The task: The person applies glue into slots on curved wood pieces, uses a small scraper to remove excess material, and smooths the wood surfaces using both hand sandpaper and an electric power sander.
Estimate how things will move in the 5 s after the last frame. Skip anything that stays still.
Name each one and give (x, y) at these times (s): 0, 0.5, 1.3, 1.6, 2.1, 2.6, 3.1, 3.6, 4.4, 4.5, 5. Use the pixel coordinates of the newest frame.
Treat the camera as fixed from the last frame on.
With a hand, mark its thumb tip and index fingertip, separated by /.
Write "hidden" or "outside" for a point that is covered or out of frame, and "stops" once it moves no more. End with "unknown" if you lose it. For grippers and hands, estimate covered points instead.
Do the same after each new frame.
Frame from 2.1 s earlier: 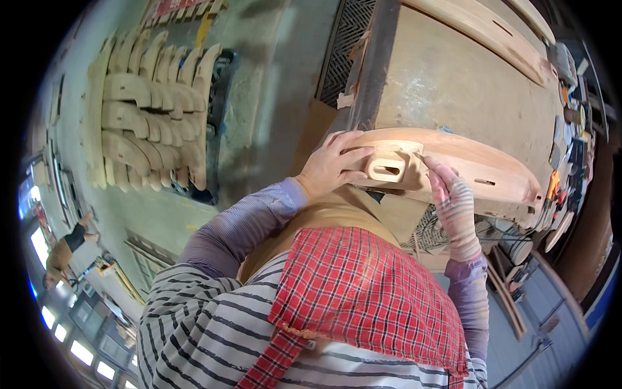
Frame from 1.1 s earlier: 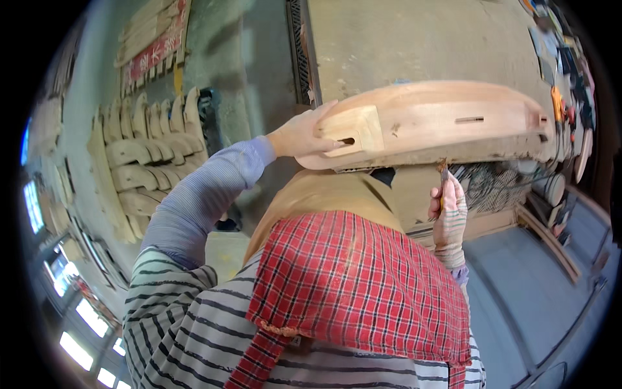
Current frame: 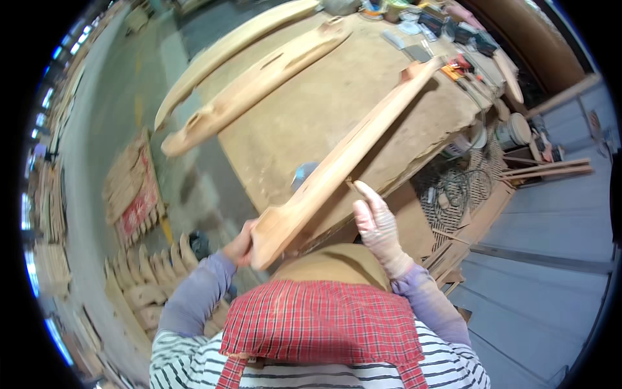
curved slotted wood piece: (345, 156) (356, 123) (375, 101) (377, 101) (371, 110) (371, 104) (373, 110) (377, 110) (386, 113) stops
small yellow-handled scraper: (355, 188) (315, 133) (384, 74) (387, 78) (398, 75) (426, 91) (425, 78) (409, 87) (419, 81) (417, 84) (418, 90)
left hand: (259, 217)/(279, 221) (240, 199)/(259, 206) (315, 186)/(302, 169) (356, 141)/(341, 131) (366, 130)/(351, 119) (365, 123)/(346, 114) (369, 128)/(355, 114) (374, 125)/(361, 114) (380, 136)/(373, 115) (380, 137)/(373, 116) (387, 142)/(371, 117)
right hand: (357, 203)/(360, 184) (317, 134)/(319, 136) (390, 78)/(387, 71) (394, 84)/(390, 73) (406, 80)/(398, 72) (432, 95)/(424, 86) (434, 87)/(426, 73) (428, 93)/(413, 77) (438, 91)/(422, 76) (437, 95)/(420, 80) (435, 98)/(421, 85)

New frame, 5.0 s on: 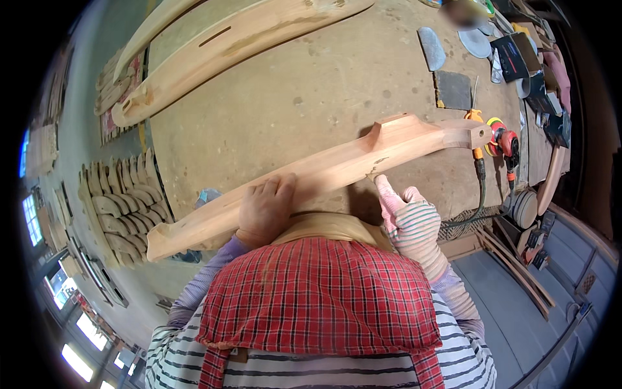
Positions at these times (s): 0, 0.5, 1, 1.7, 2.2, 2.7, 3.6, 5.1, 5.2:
curved slotted wood piece: (316, 175) (316, 171) (312, 169) (298, 176) (299, 166) (318, 153) (301, 146) stops
small yellow-handled scraper: (376, 178) (431, 148) (429, 145) (453, 141) (385, 161) (403, 212) (330, 164) (173, 198) (158, 229)
orange air blow gun: (476, 134) (476, 134) (476, 134) (476, 134) (476, 134) (476, 134) (476, 134) (383, 225) (336, 232)
left hand: (298, 212)/(292, 176) (286, 199)/(286, 175) (284, 201)/(285, 174) (290, 192)/(295, 174) (300, 188)/(304, 171) (290, 194)/(291, 158) (326, 180)/(329, 162) (176, 193)/(189, 187) (157, 220)/(170, 213)
right hand: (393, 203)/(385, 177) (429, 176)/(437, 149) (424, 175)/(435, 147) (457, 150)/(453, 131) (394, 178)/(392, 149) (404, 229)/(405, 208) (345, 175)/(340, 167) (383, 232)/(384, 205) (342, 238)/(348, 209)

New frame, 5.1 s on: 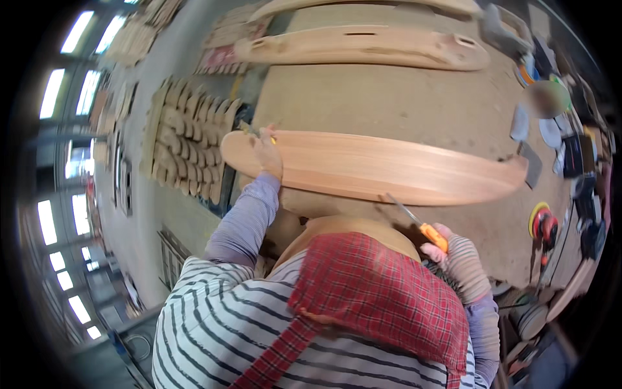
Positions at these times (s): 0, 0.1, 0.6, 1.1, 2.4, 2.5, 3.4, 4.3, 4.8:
small yellow-handled scraper: (259, 134) (224, 153) (221, 166) (278, 157) (484, 178) (483, 177) (485, 180) (499, 190) (445, 182)
orange air blow gun: (432, 234) (392, 222) (316, 179) (526, 222) (526, 215) stops
left hand: (264, 131)/(277, 135) (230, 145)/(243, 147) (226, 160)/(232, 159) (282, 162)/(288, 162) (420, 155)/(419, 143) (419, 156)/(418, 143) (421, 157)/(420, 144) (418, 155)/(417, 142) (416, 150)/(418, 142)
right hand: (427, 245)/(435, 226) (391, 235)/(405, 216) (317, 189)/(329, 172) (513, 217)/(526, 218) (485, 191)/(484, 187) (482, 195)/(483, 188) (482, 193)/(485, 191) (495, 202)/(499, 196) (451, 200)/(450, 186)

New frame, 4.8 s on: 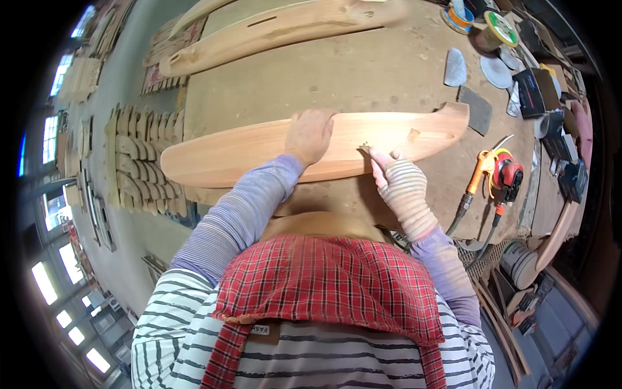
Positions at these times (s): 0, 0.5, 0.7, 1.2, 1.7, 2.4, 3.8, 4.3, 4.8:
curved slotted wood piece: (316, 146) (312, 148) (306, 148) (283, 149) (261, 150) (278, 152) (318, 95) (304, 89) (287, 100)
small yellow-handled scraper: (368, 150) (355, 140) (331, 167) (208, 177) (192, 168) (234, 193) (426, 133) (478, 133) (510, 116)
left hand: (332, 123)/(334, 114) (250, 131)/(241, 115) (219, 139)/(210, 125) (177, 148)/(183, 143) (179, 143)/(188, 145) (188, 151)/(178, 136) (241, 118)/(247, 95) (246, 107)/(250, 84) (271, 112)/(268, 88)
right hand: (380, 168)/(375, 153) (365, 159)/(364, 150) (344, 175)/(339, 165) (219, 182)/(221, 176) (206, 176)/(202, 166) (244, 202)/(247, 193) (423, 134)/(413, 133) (486, 122)/(481, 116) (505, 121)/(522, 118)

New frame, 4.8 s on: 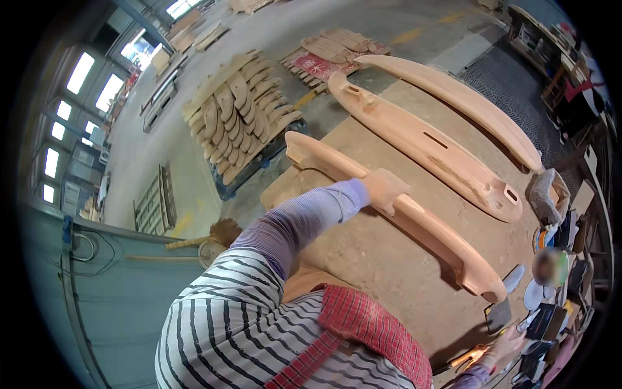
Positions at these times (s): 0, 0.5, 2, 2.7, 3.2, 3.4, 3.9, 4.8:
curved slotted wood piece: (403, 209) (420, 204) (379, 263) (372, 256) stops
orange air blow gun: (468, 358) (474, 347) (499, 386) stops
red and black power sander: (487, 364) (487, 364) (471, 371) (373, 385) outside outside outside (449, 385)
worn gray sanding disc: hidden hidden (473, 361) (373, 374) (421, 386) outside (467, 380) (449, 381)
left hand: (393, 214)/(405, 195) (393, 203)/(415, 186) (396, 273)/(403, 262) (383, 365)/(408, 365) (426, 371)/(445, 364) (438, 372)/(453, 359) (470, 369)/(481, 361) (460, 365)/(464, 359)
right hand: (515, 327)/(527, 330) (438, 354)/(458, 358) (481, 376)/(481, 365) outside/(395, 381) outside/(433, 386) outside (487, 383)/(479, 372) (468, 381)/(460, 377)

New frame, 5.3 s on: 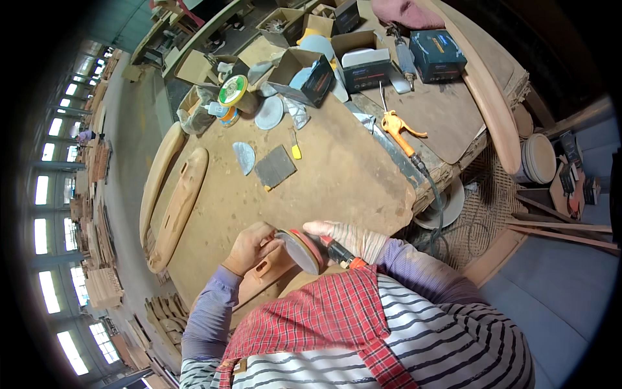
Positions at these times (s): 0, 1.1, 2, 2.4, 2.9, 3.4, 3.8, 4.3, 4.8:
red and black power sander: (313, 249) (329, 169) (336, 175) (336, 175) (336, 175) (336, 175) (336, 175) (336, 175) (338, 181)
worn gray sanding disc: (299, 252) (263, 205) hidden hidden hidden hidden hidden hidden hidden
light blue sanding disc: hidden hidden hidden hidden (368, 63) (351, 65) (354, 59) (289, 86) (273, 297)
left hand: (283, 242)/(275, 237) (246, 217)/(246, 203) (350, 56)/(350, 54) (364, 63)/(358, 62) (362, 69)/(357, 67) (342, 70)/(343, 60) (341, 57)/(340, 49) (272, 99)/(269, 99) (263, 302)/(255, 291)
right hand: (311, 224)/(303, 238) (320, 173)/(331, 159) (455, 168)/(468, 156) (430, 157)/(440, 140) (432, 157)/(440, 139) (427, 154)/(437, 137) (428, 155)/(437, 139) (435, 146)/(443, 131) (345, 180)/(338, 148)

